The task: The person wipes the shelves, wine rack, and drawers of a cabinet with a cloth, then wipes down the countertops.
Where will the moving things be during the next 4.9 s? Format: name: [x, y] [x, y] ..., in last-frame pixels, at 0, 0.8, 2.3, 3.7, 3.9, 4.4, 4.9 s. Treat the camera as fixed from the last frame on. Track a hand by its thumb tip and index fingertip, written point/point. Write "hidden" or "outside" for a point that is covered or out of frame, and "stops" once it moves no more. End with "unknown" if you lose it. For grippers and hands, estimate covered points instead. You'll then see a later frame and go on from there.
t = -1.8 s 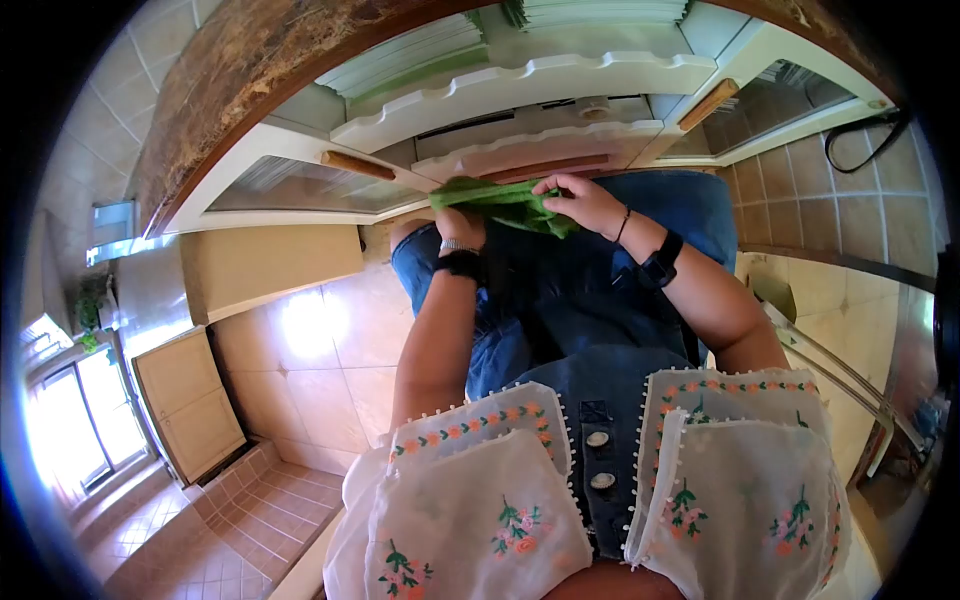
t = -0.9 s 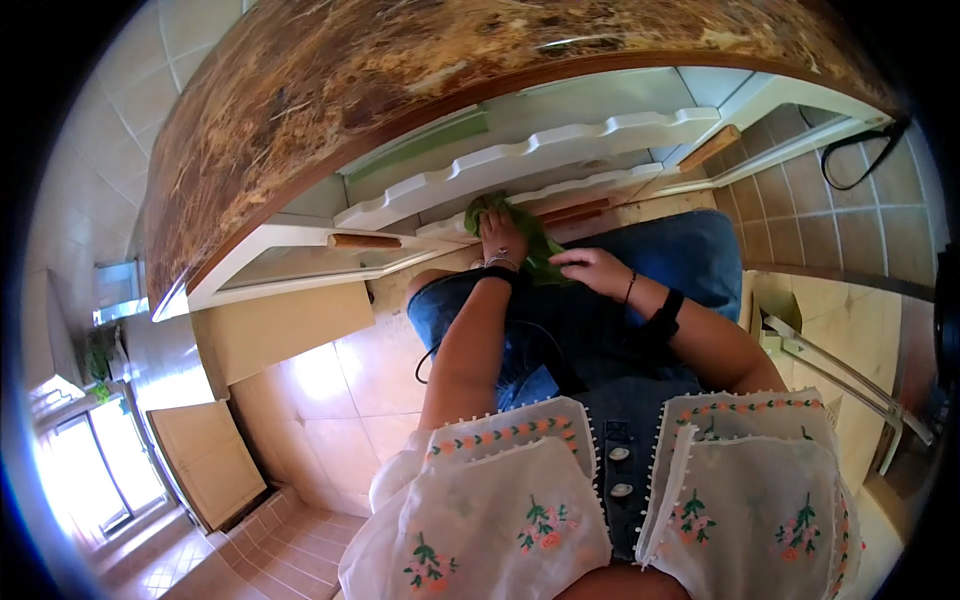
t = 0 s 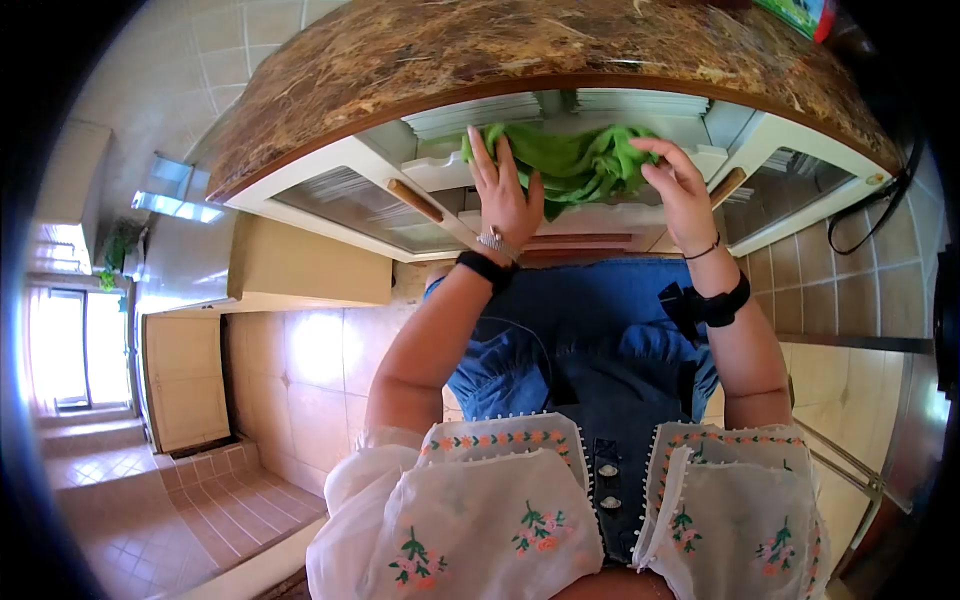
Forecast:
green cleaning cloth: [564, 162] [557, 152] [569, 141] [674, 151] [640, 149] [553, 146] [423, 149]
left hand: [532, 163]/[500, 129] [515, 169]/[514, 135] [561, 169]/[554, 130] [659, 168]/[671, 146] [626, 164]/[635, 142] [530, 166]/[537, 140] [415, 170]/[411, 137]
right hand: [638, 162]/[627, 136] [578, 166]/[567, 138] [583, 167]/[577, 141] [684, 169]/[674, 140] [646, 166]/[636, 134] [552, 164]/[537, 135] [447, 178]/[429, 151]

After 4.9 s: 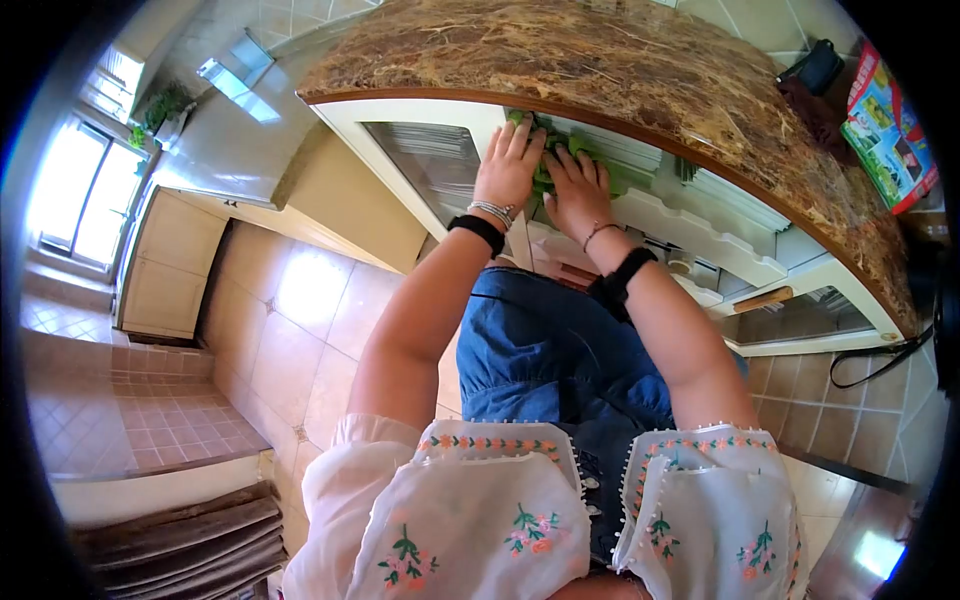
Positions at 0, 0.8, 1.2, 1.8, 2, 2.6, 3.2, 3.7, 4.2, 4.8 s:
green cleaning cloth: [549, 153] [570, 172] [591, 184] [674, 226] [696, 228] [697, 222] [697, 243] [770, 248] [756, 252] [773, 237]
left hand: [535, 168]/[545, 136] [572, 191]/[569, 160] [585, 198]/[580, 166] [663, 233]/[680, 202] [682, 230]/[701, 207] [678, 231]/[700, 200] [675, 267]/[700, 243] [751, 269]/[764, 244] [744, 258]/[750, 245] [721, 188]/[752, 173]
right hand: [558, 189]/[553, 157] [595, 190]/[583, 165] [613, 213]/[602, 186] [685, 249]/[683, 221] [710, 252]/[706, 225] [707, 247]/[718, 220] [698, 279]/[704, 263] [773, 273]/[779, 258] [768, 268]/[774, 254] [792, 246]/[803, 215]

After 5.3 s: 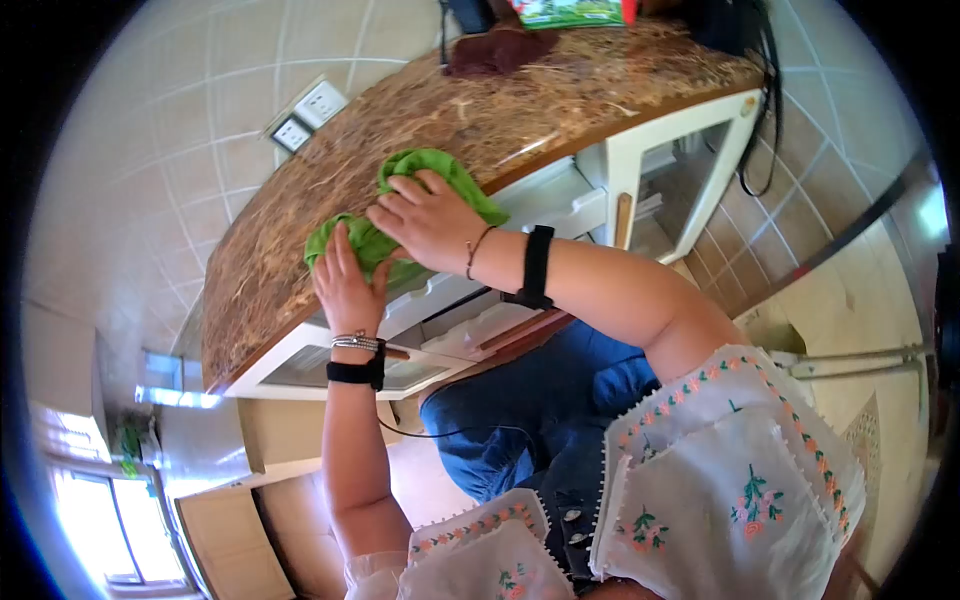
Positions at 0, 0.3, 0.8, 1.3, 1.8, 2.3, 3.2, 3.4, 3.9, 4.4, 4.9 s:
green cleaning cloth: [387, 219] [436, 201] [584, 129] [654, 106] [681, 97] [699, 93] [689, 83] [674, 89] [604, 113] [455, 189] [335, 299]
left hand: [381, 262]/[337, 224] [416, 232]/[382, 188] [560, 152]/[553, 94] [636, 122]/[631, 69] [670, 109]/[667, 60] [687, 103]/[688, 56] [670, 93]/[671, 59] [652, 108]/[657, 63] [589, 136]/[582, 87] [470, 202]/[439, 164] [338, 312]/[301, 296]
right hand: [391, 243]/[372, 213] [450, 205]/[423, 181] [598, 145]/[591, 96] [659, 117]/[662, 73] [679, 106]/[688, 69] [696, 99]/[706, 65] [697, 94]/[707, 63] [676, 103]/[684, 67] [607, 132]/[607, 81] [480, 189]/[461, 146] [351, 295]/[312, 271]

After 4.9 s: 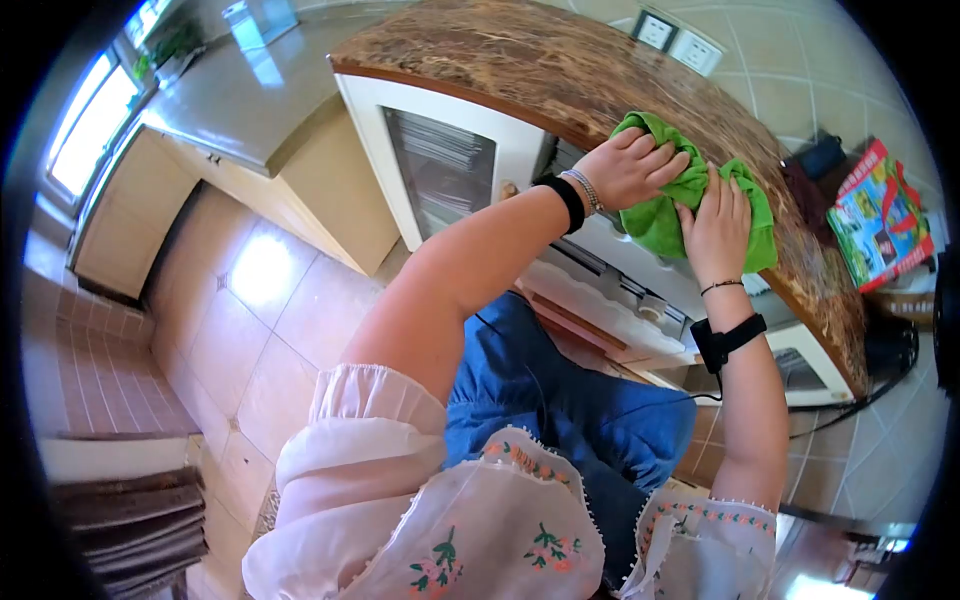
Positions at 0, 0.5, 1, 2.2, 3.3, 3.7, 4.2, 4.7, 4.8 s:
green cleaning cloth: [686, 192] [585, 131] [498, 94] [399, 67] [658, 165] [754, 232] [805, 268] stops
left hand: [656, 193]/[689, 159] [549, 140]/[570, 89] [473, 101]/[473, 57] [378, 73]/[348, 53] [643, 153]/[641, 114] [754, 228]/[751, 188] [811, 283]/[807, 237] [809, 279]/[807, 238] [806, 275]/[805, 236]
right hand: [685, 203]/[713, 166] [582, 140]/[598, 91] [491, 97]/[501, 54] [393, 64]/[386, 34] [664, 174]/[683, 131] [763, 245]/[775, 206] [812, 268]/[823, 254] [811, 266]/[825, 258] [808, 261]/[823, 254]

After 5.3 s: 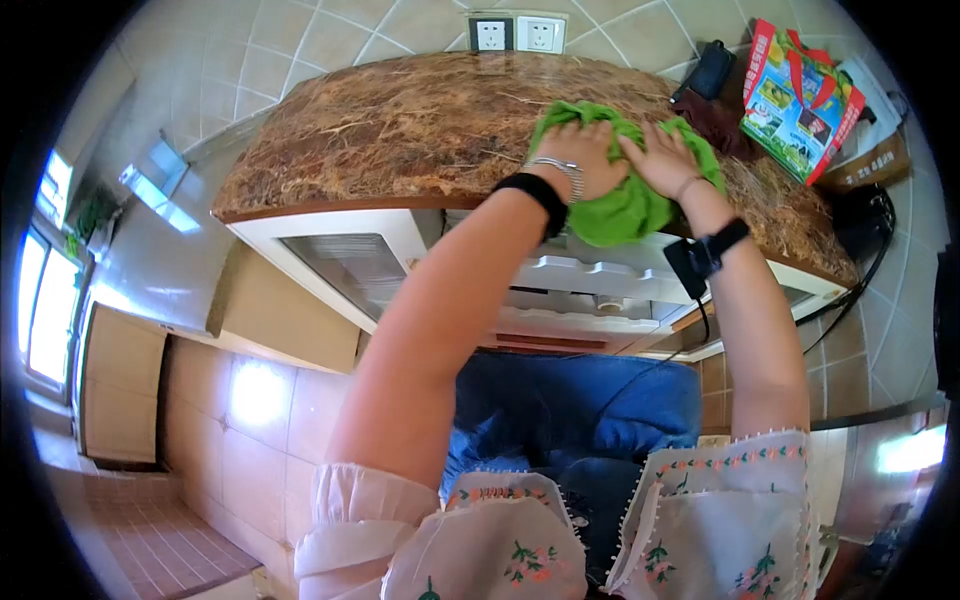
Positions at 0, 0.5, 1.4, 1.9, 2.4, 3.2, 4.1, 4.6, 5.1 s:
green cleaning cloth: [624, 168] [492, 148] [515, 162] [667, 202] [734, 208] [804, 221] [792, 229] [732, 220] [630, 193]
left hand: [608, 158]/[587, 115] [462, 156]/[456, 114] [464, 155]/[449, 132] [668, 174]/[650, 152] unknown
right hand: [600, 135]/[630, 114] [480, 135]/[510, 106] [528, 166]/[538, 129] [704, 174]/[701, 154] unknown

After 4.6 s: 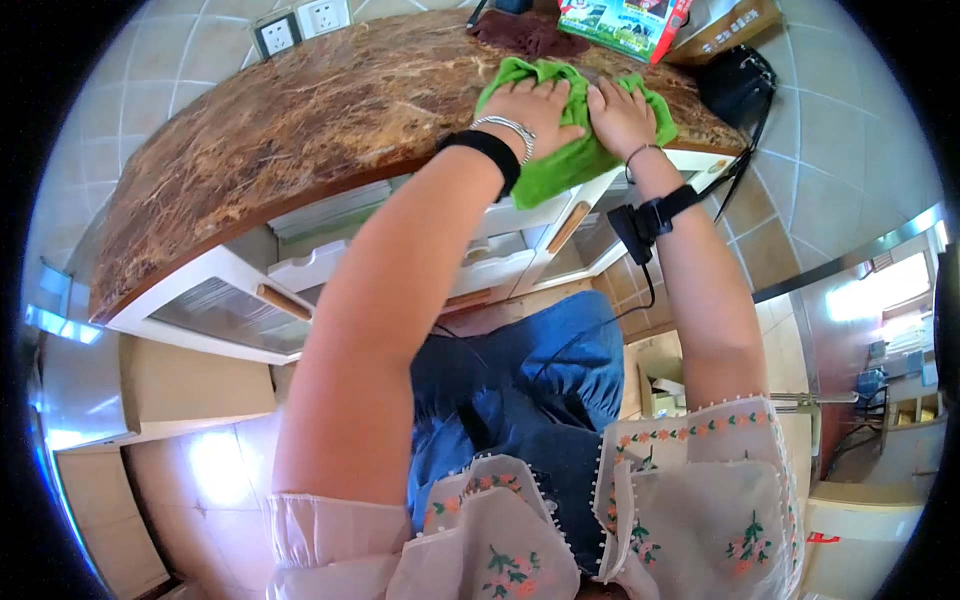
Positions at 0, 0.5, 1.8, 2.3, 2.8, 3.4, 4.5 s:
green cleaning cloth: [574, 126] [428, 136] [390, 126] [319, 162] [248, 177] [260, 172] [558, 126]
left hand: [575, 122]/[558, 74] [400, 142]/[390, 91] [380, 113]/[354, 81] [291, 194]/[274, 142] [216, 178]/[213, 149] [231, 187]/[220, 160] [556, 114]/[532, 80]
right hand: [586, 83]/[598, 69] [425, 100]/[442, 71] [395, 84]/[414, 58] [302, 180]/[327, 111] [215, 166]/[245, 121] [235, 167]/[262, 122] [558, 89]/[561, 61]

